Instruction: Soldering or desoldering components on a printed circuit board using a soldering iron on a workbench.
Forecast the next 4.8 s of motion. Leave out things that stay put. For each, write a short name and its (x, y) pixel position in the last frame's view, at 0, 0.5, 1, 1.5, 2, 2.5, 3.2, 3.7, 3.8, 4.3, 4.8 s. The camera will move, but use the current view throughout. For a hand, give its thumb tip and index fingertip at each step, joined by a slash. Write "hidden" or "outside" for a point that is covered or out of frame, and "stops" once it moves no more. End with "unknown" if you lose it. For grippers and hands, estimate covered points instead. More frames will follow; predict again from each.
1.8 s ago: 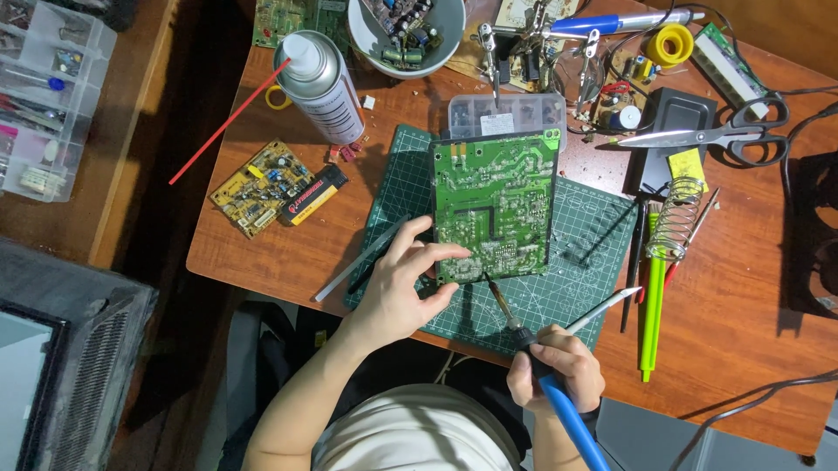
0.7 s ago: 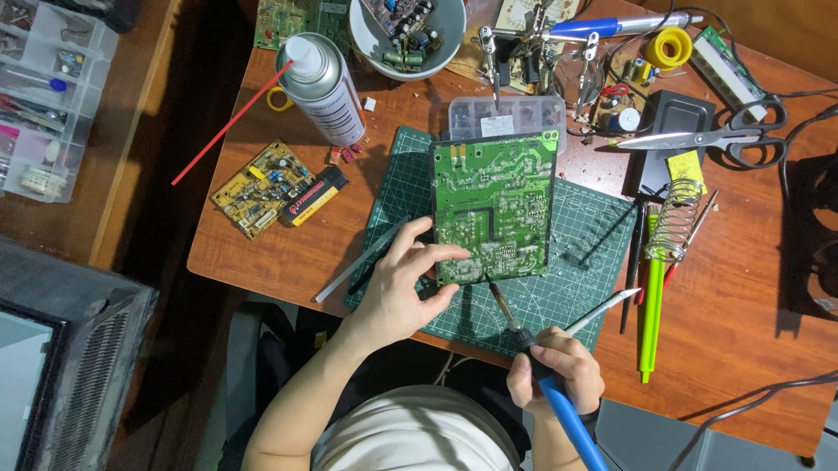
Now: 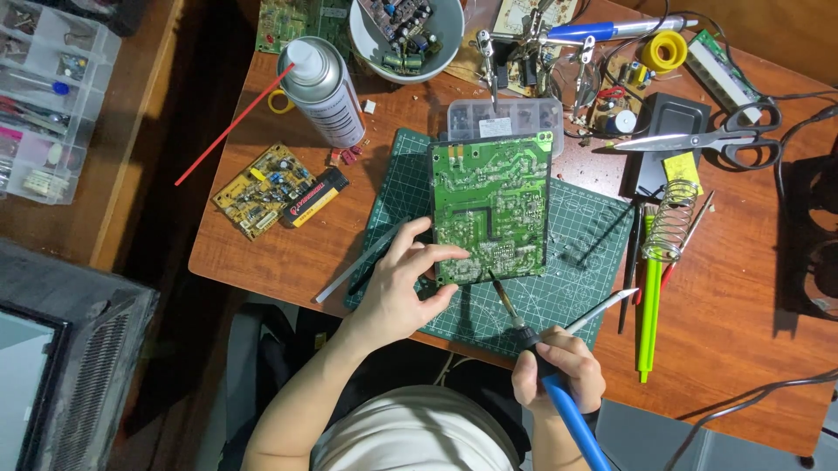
blue-handled soldering iron: (547, 375) (547, 375) (549, 374) (550, 376) (564, 370) (546, 379) stops
right hand: (528, 354)/(544, 351) (526, 352)/(541, 350) (527, 352)/(541, 350) (530, 354)/(544, 351) (553, 361)/(568, 350) (526, 359)/(538, 357) stops

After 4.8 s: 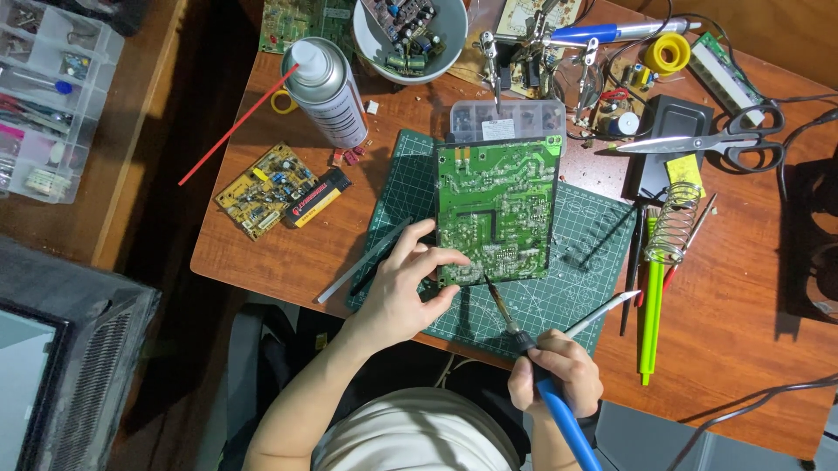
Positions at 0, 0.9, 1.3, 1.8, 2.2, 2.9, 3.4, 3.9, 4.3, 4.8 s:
right hand: (523, 359)/(536, 358) (524, 352)/(535, 352) (525, 356)/(538, 354) (530, 358)/(541, 355) (535, 356)/(544, 351) (539, 351)/(546, 348) (544, 351)/(550, 351) (544, 354)/(550, 353) (543, 350)/(548, 350) (546, 346)/(549, 346)

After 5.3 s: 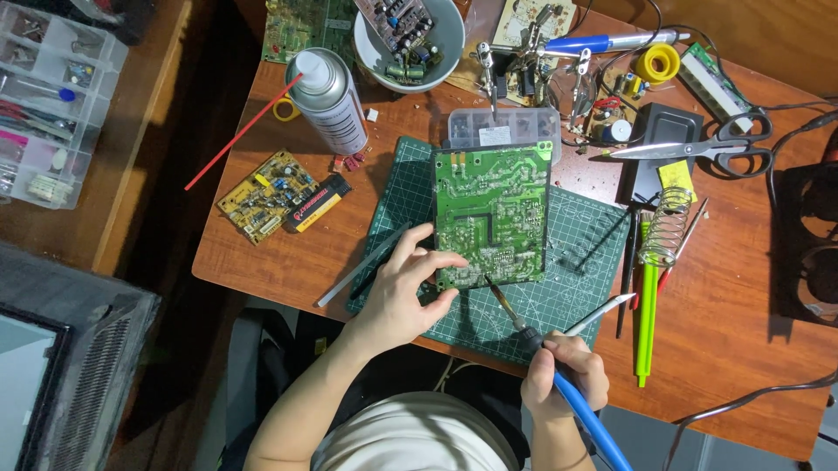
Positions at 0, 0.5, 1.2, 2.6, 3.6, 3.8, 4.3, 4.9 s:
right hand: (547, 352)/(550, 351) (535, 356)/(544, 351) (540, 361)/(545, 358) (542, 344)/(547, 349) (534, 351)/(540, 356) stops

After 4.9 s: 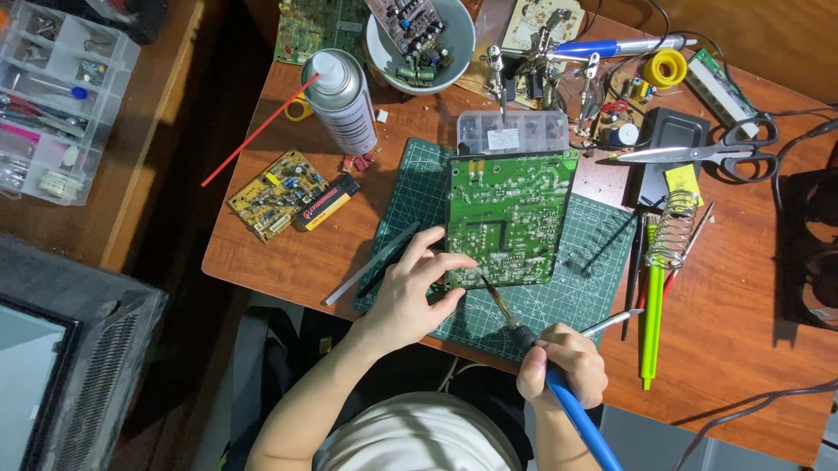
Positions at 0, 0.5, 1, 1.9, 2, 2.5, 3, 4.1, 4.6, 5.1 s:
right hand: (537, 351)/(540, 358) (540, 351)/(542, 359) (538, 351)/(541, 360) (539, 356)/(542, 361) (538, 355)/(541, 361) (543, 357)/(547, 363) (546, 357)/(547, 364) (551, 355)/(551, 363) (552, 362)/(551, 367) (534, 358)/(536, 357)

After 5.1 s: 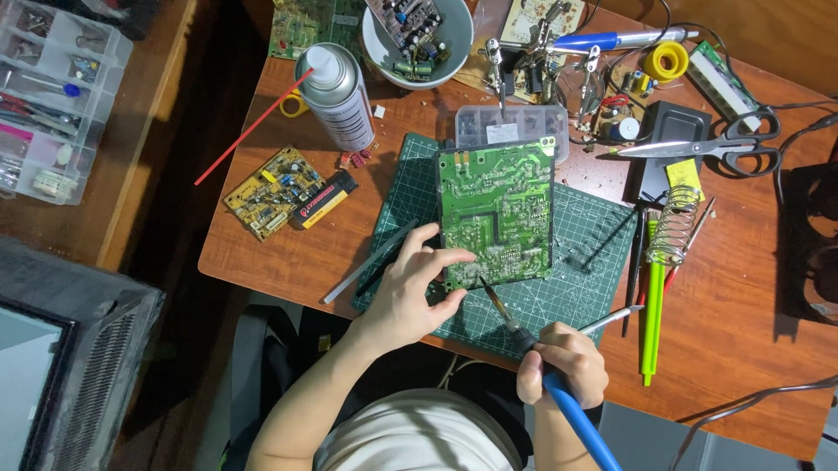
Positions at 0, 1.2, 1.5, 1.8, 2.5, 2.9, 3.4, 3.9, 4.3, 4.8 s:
right hand: (534, 356)/(537, 355) (527, 356)/(533, 355) (521, 356)/(526, 355) (517, 354)/(521, 353) (532, 357)/(534, 358) (537, 358)/(539, 359) (527, 355)/(530, 359) (544, 356)/(550, 358) (536, 351)/(541, 354) (534, 349)/(536, 354)

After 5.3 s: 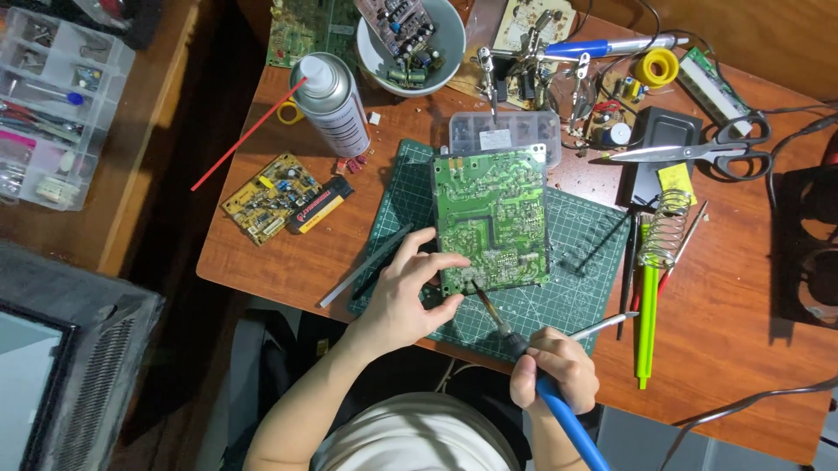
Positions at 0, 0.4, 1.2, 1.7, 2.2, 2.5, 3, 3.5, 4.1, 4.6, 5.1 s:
blue-handled soldering iron: (542, 381) (539, 380) (544, 382) (549, 385) (543, 381) (549, 385) (583, 359) (560, 380) (552, 381) (546, 381) (544, 379)
right hand: (526, 357)/(529, 360) (527, 358)/(530, 362) (532, 358)/(535, 362) (539, 360)/(540, 364) (528, 357)/(531, 360) (537, 362)/(540, 365) (553, 342)/(577, 333) (540, 352)/(545, 350) (533, 348)/(542, 365) (527, 349)/(539, 367) (526, 351)/(537, 364)

